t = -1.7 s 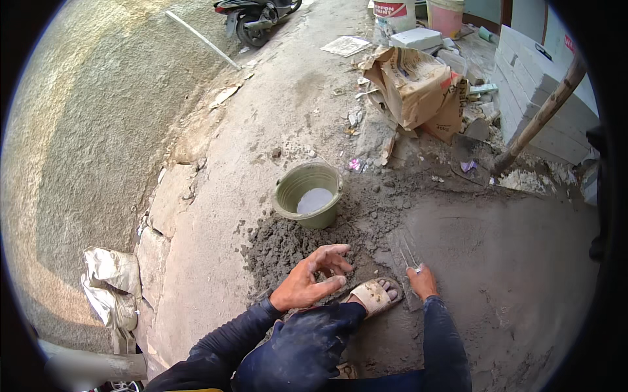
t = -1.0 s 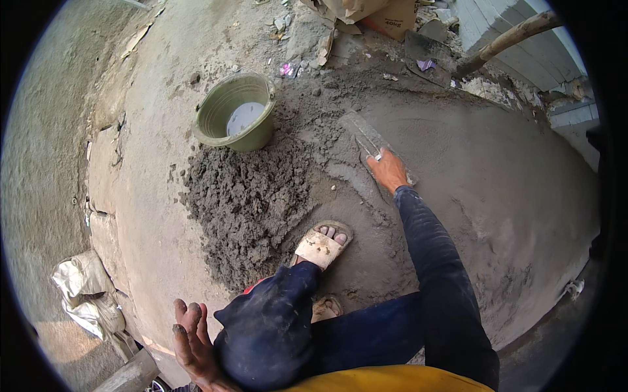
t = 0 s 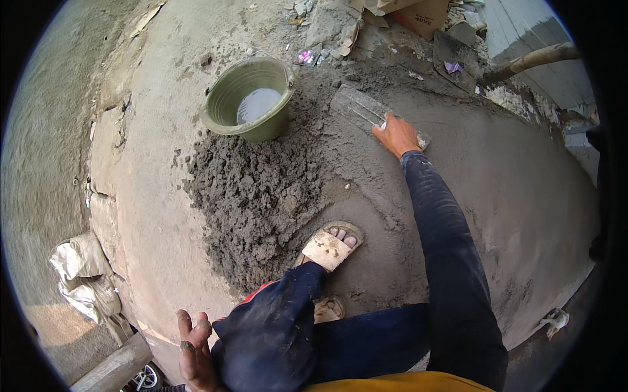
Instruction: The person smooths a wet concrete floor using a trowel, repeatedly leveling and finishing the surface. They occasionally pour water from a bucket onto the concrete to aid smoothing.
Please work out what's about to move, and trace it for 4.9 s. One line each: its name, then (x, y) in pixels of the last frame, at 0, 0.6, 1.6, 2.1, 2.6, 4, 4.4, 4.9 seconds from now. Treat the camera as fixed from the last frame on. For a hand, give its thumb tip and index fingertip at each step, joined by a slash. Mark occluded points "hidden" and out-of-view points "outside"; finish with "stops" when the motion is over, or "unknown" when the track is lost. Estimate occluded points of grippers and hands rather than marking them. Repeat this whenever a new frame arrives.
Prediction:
rectangular steel trowel with white handle: (378, 119) (359, 153) (367, 226) (463, 275) (356, 353) (444, 353) (341, 308) (388, 325)
left hand: (211, 369)/(181, 339) (223, 387)/(170, 308) (193, 363)/(153, 285) (332, 384)/(312, 244) unknown
right hand: (377, 129)/(389, 121) (362, 160)/(374, 153) (373, 226)/(383, 222) (459, 276)/(458, 284) (350, 354)/(344, 356) (436, 356)/(425, 357) (340, 324)/(341, 325) (388, 322)/(385, 331)

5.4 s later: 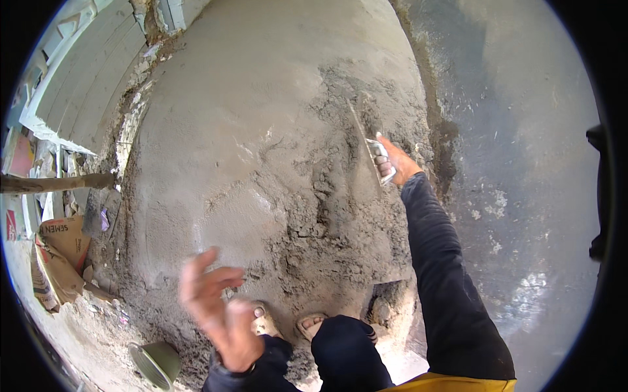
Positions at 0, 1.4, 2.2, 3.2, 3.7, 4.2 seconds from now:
rectangular steel trowel with white handle: (371, 149) (321, 251) (414, 117) (369, 105) (338, 121) (358, 90)
left hand: (233, 296)/(193, 259) outside/(244, 376) outside/(417, 386) (350, 150)/(345, 141) (343, 143)/(336, 131) (321, 154)/(311, 139)
right hand: (378, 134)/(378, 151) (341, 232)/(336, 236) (404, 126)/(411, 134) (371, 108)/(379, 110) (344, 122)/(347, 124) (361, 86)/(367, 91)

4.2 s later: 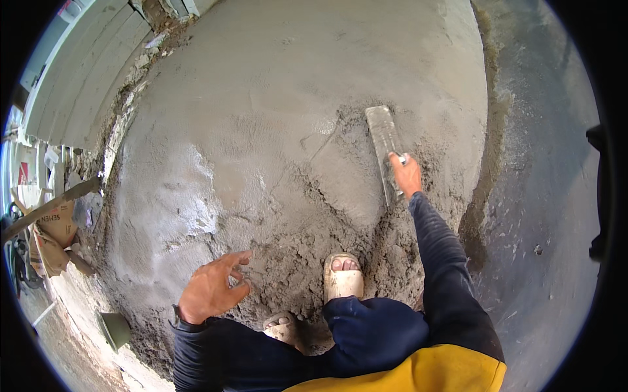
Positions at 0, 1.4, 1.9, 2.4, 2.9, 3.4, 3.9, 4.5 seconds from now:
rectangular steel trowel with white handle: (389, 154) (382, 174) (373, 206) (316, 219) (317, 164) (415, 145) (414, 212) (403, 266)
left hand: (247, 285)/(249, 253) (220, 291)/(220, 257) (231, 277)/(232, 245) (245, 267)/(248, 236) (253, 254)/(251, 222) (244, 264)/(244, 236) (264, 252)/(268, 226) (270, 246)/(273, 226)
right hand: (391, 153)/(401, 156) (379, 180)/(392, 182) (375, 221)/(387, 222) (326, 218)/(329, 225) (322, 178)/(334, 165) (418, 140)/(428, 146) (411, 221)/(418, 225) (397, 271)/(396, 276)

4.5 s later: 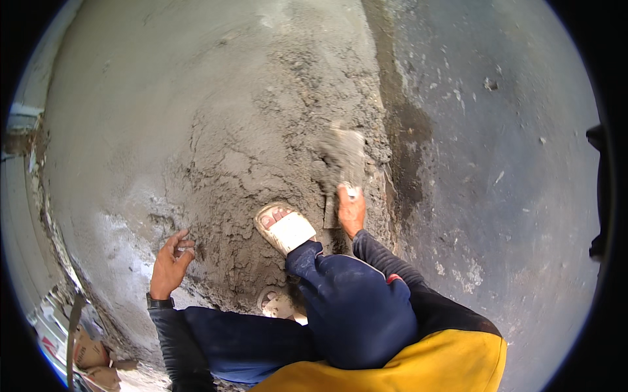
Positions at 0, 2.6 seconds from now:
rectangular steel trowel with white handle: (344, 177) (388, 193)
left hand: (189, 254)/(184, 233) (126, 304)/(104, 287)
right hand: (340, 187)/(345, 191) (373, 202)/(384, 202)

